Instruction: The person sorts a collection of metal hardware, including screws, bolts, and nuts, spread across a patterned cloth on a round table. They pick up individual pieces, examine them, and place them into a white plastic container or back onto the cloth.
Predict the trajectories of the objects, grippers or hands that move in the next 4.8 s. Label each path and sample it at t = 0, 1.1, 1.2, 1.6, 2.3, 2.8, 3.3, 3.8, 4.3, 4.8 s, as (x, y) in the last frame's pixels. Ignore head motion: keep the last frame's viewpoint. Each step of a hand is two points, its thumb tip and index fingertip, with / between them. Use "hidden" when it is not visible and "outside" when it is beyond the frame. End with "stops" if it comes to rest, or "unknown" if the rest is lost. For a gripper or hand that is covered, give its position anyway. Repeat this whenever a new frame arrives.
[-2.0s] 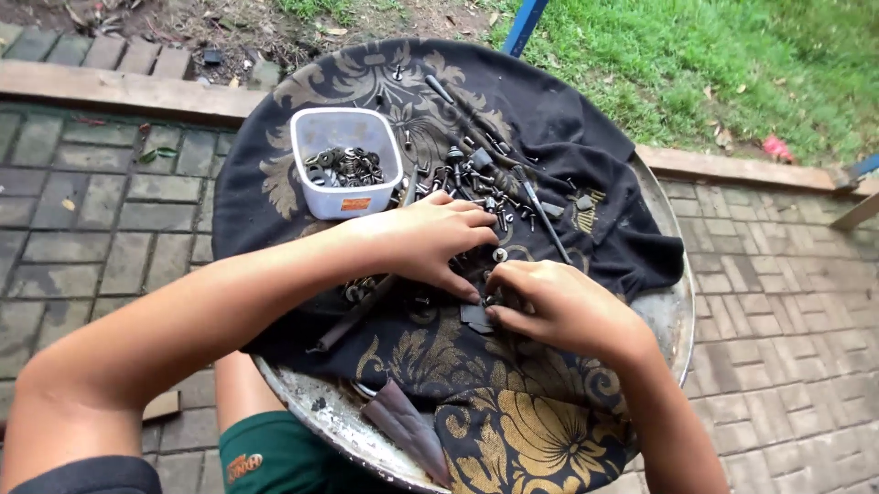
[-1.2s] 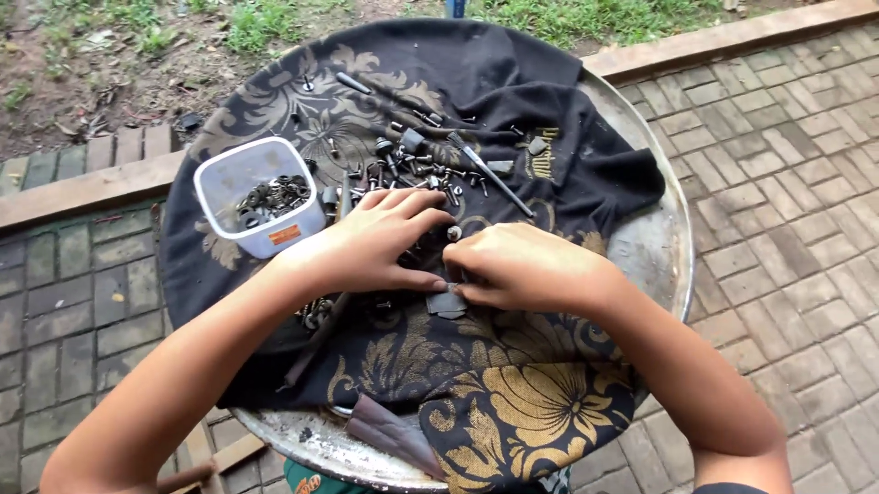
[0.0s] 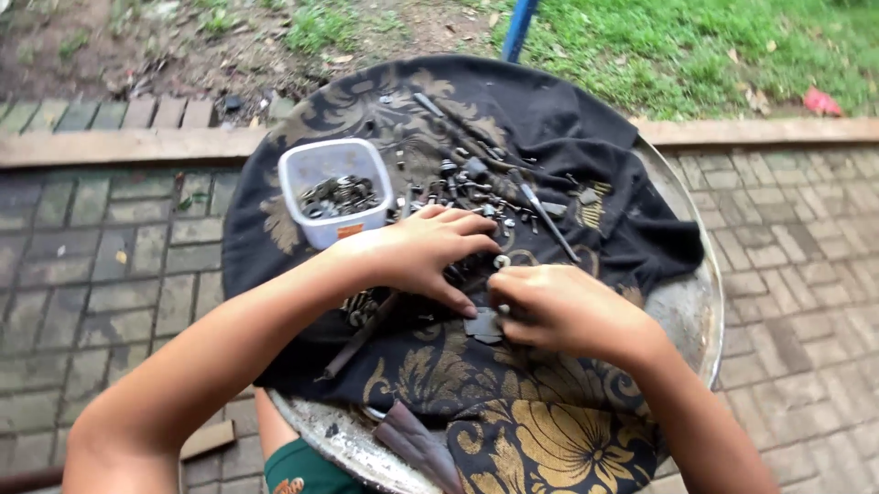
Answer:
left hand: (472, 321)/(490, 253) (478, 320)/(492, 254) (477, 320)/(491, 253) (475, 319)/(492, 252) (475, 323)/(498, 249) (473, 318)/(498, 253) (472, 315)/(498, 251) (472, 312)/(495, 253) (471, 313)/(494, 257) (462, 303)/(497, 253)
right hand: (506, 326)/(508, 302) (503, 305)/(497, 302) (497, 300)/(494, 295) (497, 316)/(496, 300) (485, 309)/(494, 292) (496, 329)/(496, 308) (498, 330)/(494, 309) (496, 328)/(494, 312) (500, 334)/(497, 320) (492, 334)/(486, 312)

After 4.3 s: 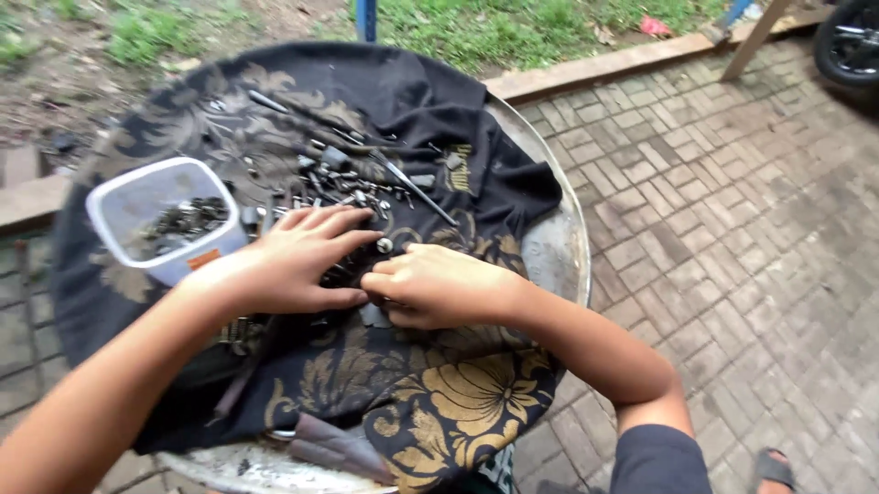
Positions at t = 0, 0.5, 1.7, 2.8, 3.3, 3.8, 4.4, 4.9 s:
left hand: (363, 300)/(374, 240) (356, 293)/(378, 234) (361, 297)/(373, 227) (384, 280)/(348, 256) (387, 266)/(338, 251) (386, 256)/(346, 248) (376, 253)/(342, 253) (379, 260)/(342, 259)
right hand: (398, 311)/(390, 299) (387, 314)/(376, 295) (387, 310)/(389, 295) (363, 253)/(362, 243) (368, 239)/(361, 238) (367, 240)/(361, 235) (362, 250)/(369, 249) (359, 263)/(370, 258)

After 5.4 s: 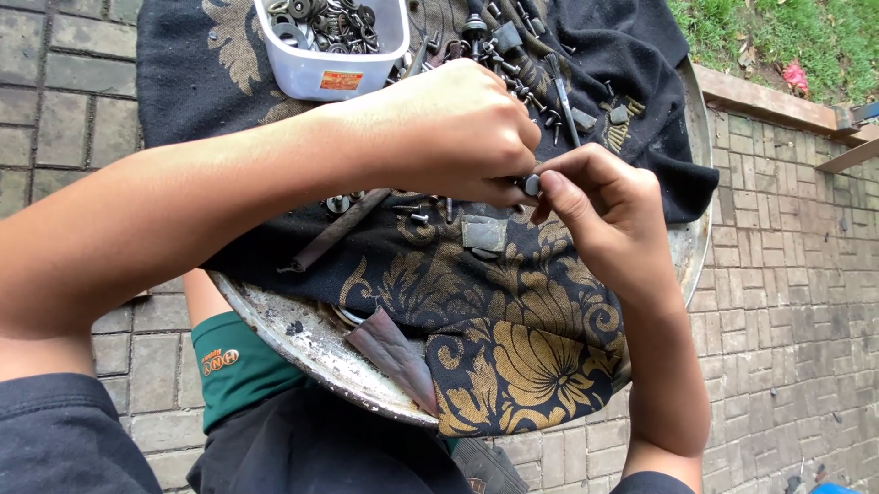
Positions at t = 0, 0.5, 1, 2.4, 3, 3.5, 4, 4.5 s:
short dark hex-head bolt: (532, 184) (534, 176) (545, 167) hidden hidden hidden hidden hidden
left hand: (522, 191)/(486, 162) (523, 183)/(495, 152) (536, 178)/(502, 141) (465, 226)/(522, 128) (467, 223)/(517, 124) stops
right hand: (544, 177)/(537, 185) (533, 189)/(538, 170) (541, 187)/(549, 160) (480, 235)/(492, 233) (474, 231)/(487, 229) (480, 245)/(502, 241) (484, 238)/(505, 236) (488, 239)/(497, 235)

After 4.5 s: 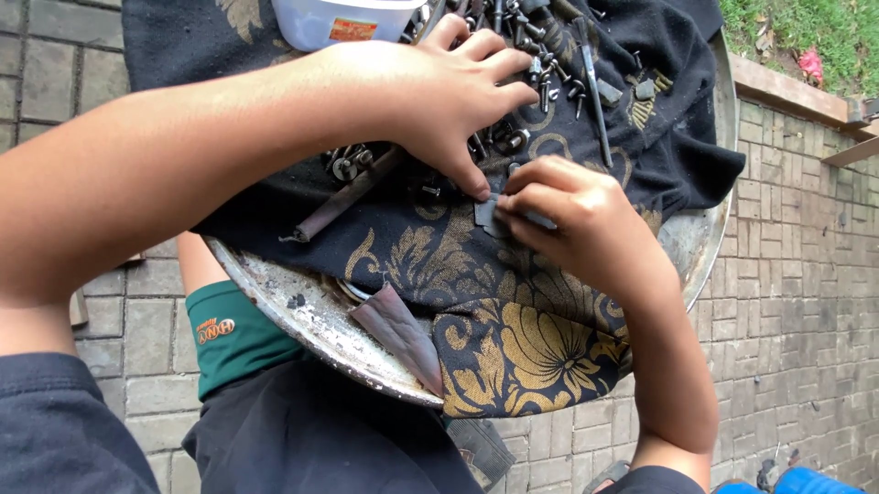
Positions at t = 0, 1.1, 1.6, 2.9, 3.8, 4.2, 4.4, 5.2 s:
short dark hex-head bolt: hidden (572, 173) (561, 186) (534, 185) (557, 156) (556, 149) (555, 144) (563, 135)
left hand: (479, 199)/(531, 93) (538, 231)/(567, 128) (547, 234)/(575, 133) (532, 194)/(555, 136) (559, 158)/(538, 127) (540, 143)/(537, 104) (538, 137)/(536, 98) (552, 124)/(549, 73)
right hand: (502, 217)/(513, 213) (593, 172)/(571, 162) (580, 193)/(566, 174) (543, 185)/(541, 177) (569, 162)/(580, 130) (570, 163)/(575, 118) (571, 163)/(575, 116) (572, 160)/(573, 103)

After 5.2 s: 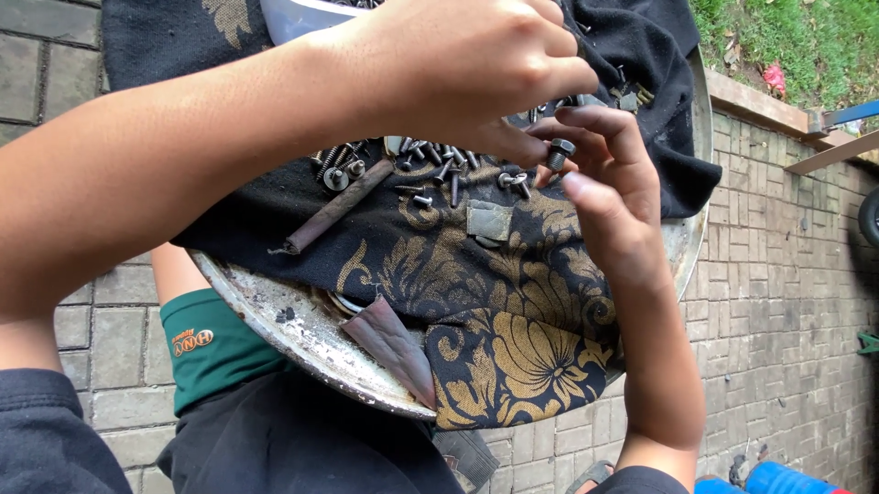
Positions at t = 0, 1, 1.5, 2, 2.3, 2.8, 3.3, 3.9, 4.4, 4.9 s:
short dark hex-head bolt: (558, 154) (445, 288) (460, 272) (474, 256) (482, 246) (514, 220) (509, 224) hidden hidden (503, 220)
left hand: (546, 142)/(544, 92) (560, 160)/(525, 91) (567, 119)/(531, 85) (554, 109)/(522, 102) (547, 105)/(510, 104) (502, 165)/(516, 118) (476, 208)/(523, 119) (475, 210)/(537, 87) (473, 207)/(525, 92) (474, 205)/(520, 92)
right hand: (567, 178)/(567, 122) (458, 297)/(446, 272) (516, 201)/(510, 192) (531, 192)/(513, 190) (488, 233)/(493, 214) (507, 231)/(504, 213) (506, 241)/(506, 219) (489, 233)/(506, 224) (492, 233)/(513, 232) (485, 229)/(503, 216)

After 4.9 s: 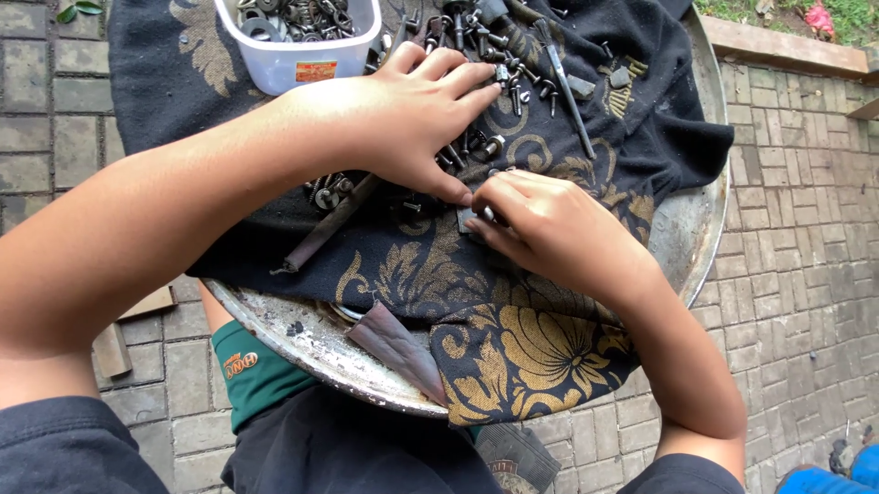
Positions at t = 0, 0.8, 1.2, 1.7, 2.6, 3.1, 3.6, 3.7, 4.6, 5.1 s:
left hand: (467, 203)/(497, 86) (458, 207)/(497, 95) (456, 205)/(492, 94) (461, 207)/(493, 95) (458, 205)/(494, 97) (457, 205)/(494, 98) (456, 204)/(493, 100) (456, 204)/(492, 100) (455, 205)/(495, 102) (446, 209)/(507, 103)
right hand: (471, 225)/(487, 210) (456, 210)/(498, 215) (448, 220)/(507, 212) (473, 196)/(504, 214) (468, 202)/(505, 219) (468, 205)/(504, 216) stops

